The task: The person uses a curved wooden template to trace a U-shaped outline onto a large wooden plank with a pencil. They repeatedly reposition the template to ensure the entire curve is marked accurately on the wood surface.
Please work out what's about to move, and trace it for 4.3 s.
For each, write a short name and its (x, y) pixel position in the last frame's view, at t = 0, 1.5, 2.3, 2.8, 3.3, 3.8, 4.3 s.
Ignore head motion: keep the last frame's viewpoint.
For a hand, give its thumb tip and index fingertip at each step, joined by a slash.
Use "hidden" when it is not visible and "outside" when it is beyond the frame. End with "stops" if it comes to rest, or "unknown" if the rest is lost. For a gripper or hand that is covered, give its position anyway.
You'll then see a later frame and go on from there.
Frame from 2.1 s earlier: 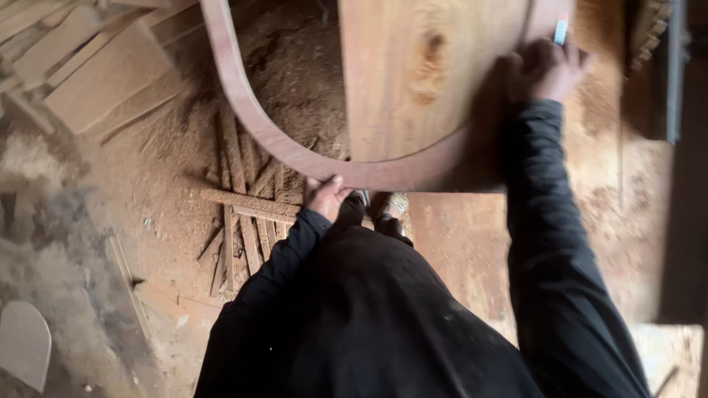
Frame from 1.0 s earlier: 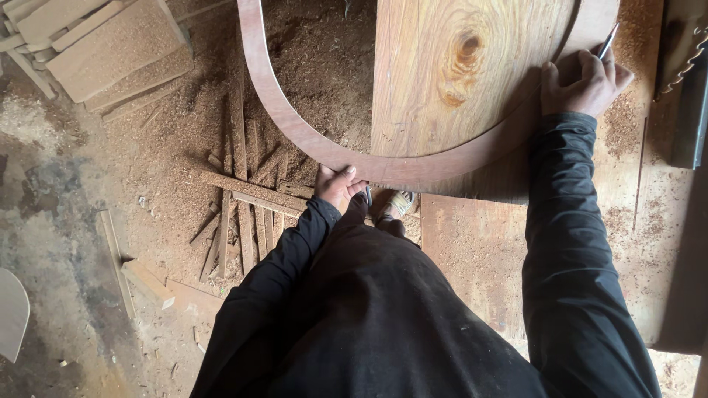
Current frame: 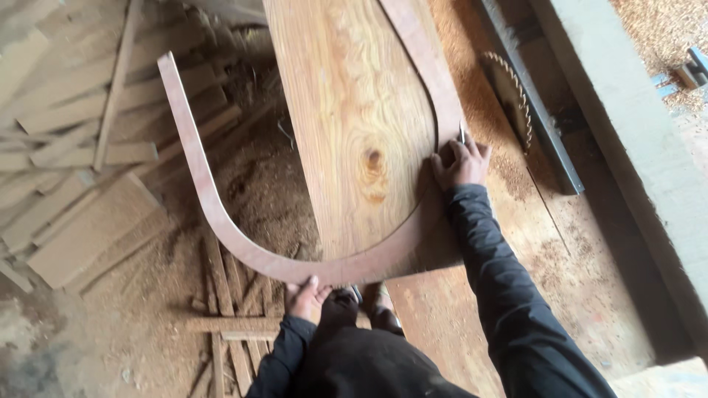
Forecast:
U-shaped wooden template: (348, 269) (355, 289) (346, 224) (343, 176) (352, 171) (343, 163) (347, 163)
blue and white pencil: (462, 134) (457, 147) (438, 81) (427, 10) (421, 11) (416, 12) (411, 13)
left hand: (312, 280)/(305, 271) (318, 297)/(315, 285) (312, 231)/(309, 224) (311, 190)/(306, 185) (325, 190)/(273, 196) (322, 177)/(314, 175) (324, 176)/(316, 174)
right hand: (434, 158)/(451, 143) (435, 172)/(452, 154) (425, 131)/(440, 80) (415, 81)/(432, 21) (420, 70)/(431, 9) (411, 60)/(413, 2) (418, 59)/(415, 25)

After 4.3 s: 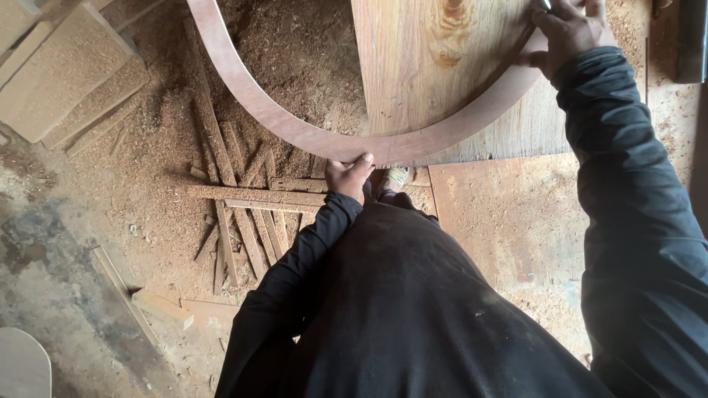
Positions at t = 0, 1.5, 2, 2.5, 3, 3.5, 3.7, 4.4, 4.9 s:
U-shaped wooden template: (396, 149) (403, 167) (410, 189) (408, 194) (398, 202) (393, 203) (381, 209) (385, 235) (368, 212)
blue and white pencil: (545, 4) (576, 35) (560, 77) (553, 81) (575, 142) (569, 181) (589, 153) (559, 23) (566, 46)
left hand: (367, 155)/(356, 148) (368, 168)/(318, 152) (422, 170)/(463, 155) (433, 181)/(469, 173) (424, 183)/(462, 172) (420, 180)/(455, 168) (404, 197)/(438, 188) (397, 229)/(430, 217) (384, 207)/(416, 203)
right hand: (523, 63)/(542, 21) (524, 100)/(565, 47) (520, 131)/(556, 89) (514, 136)/(547, 93) (532, 148)/(575, 125) (571, 168)/(562, 155) (588, 149)/(581, 138) (554, 24)/(552, 14) (564, 50)/(558, 46)

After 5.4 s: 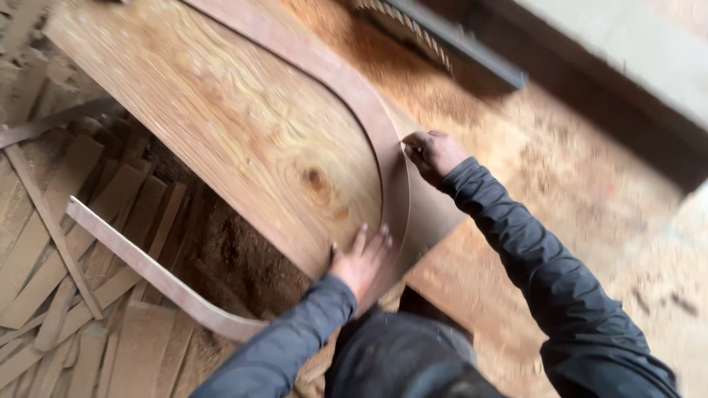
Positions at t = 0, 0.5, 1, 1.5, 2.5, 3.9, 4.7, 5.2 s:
U-shaped wooden template: (356, 296) (378, 268) (395, 246) (402, 238) (401, 242) (390, 253) (382, 267) (407, 262)
blue and white pencil: (413, 148) (430, 203) (428, 238) (417, 256) (429, 242) (445, 133) (381, 33) (284, 3)
left hand: (365, 267)/(388, 236) (390, 215)/(407, 186) (414, 193)/(426, 157) (416, 180)/(428, 148) (409, 183)/(422, 149) (401, 194)/(413, 166) (392, 242)/(406, 209) (420, 239)/(423, 209)
right hand: (406, 149)/(406, 143) (427, 207)/(427, 194) (422, 242)/(428, 228) (411, 267)/(418, 249) (422, 243)/(421, 238) (437, 134)/(437, 142) (380, 46)/(383, 49) (288, 17)/(298, 17)

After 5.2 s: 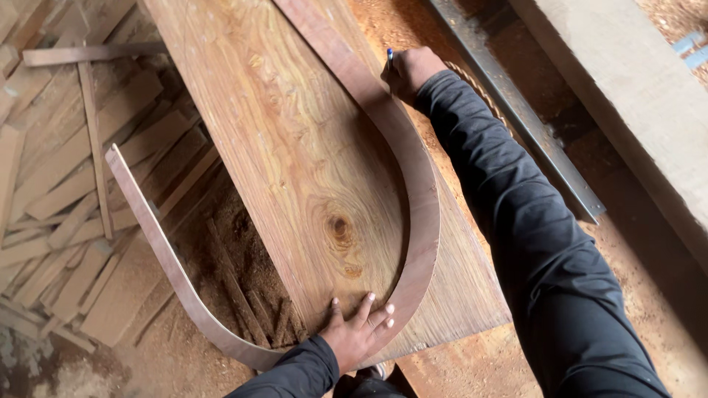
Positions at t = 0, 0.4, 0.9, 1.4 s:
U-shaped wooden template: (345, 356) (349, 357) (357, 331) (364, 310)
blue and white pencil: (391, 61) (434, 123) (428, 230) (424, 209)
left hand: (370, 342)/(390, 316) (365, 342)/(389, 315) (371, 318)/(397, 293) (396, 316)/(394, 286)
right hand: (386, 75)/(395, 80) (421, 129)/(420, 123) (407, 286)/(416, 235) (409, 259)/(411, 214)

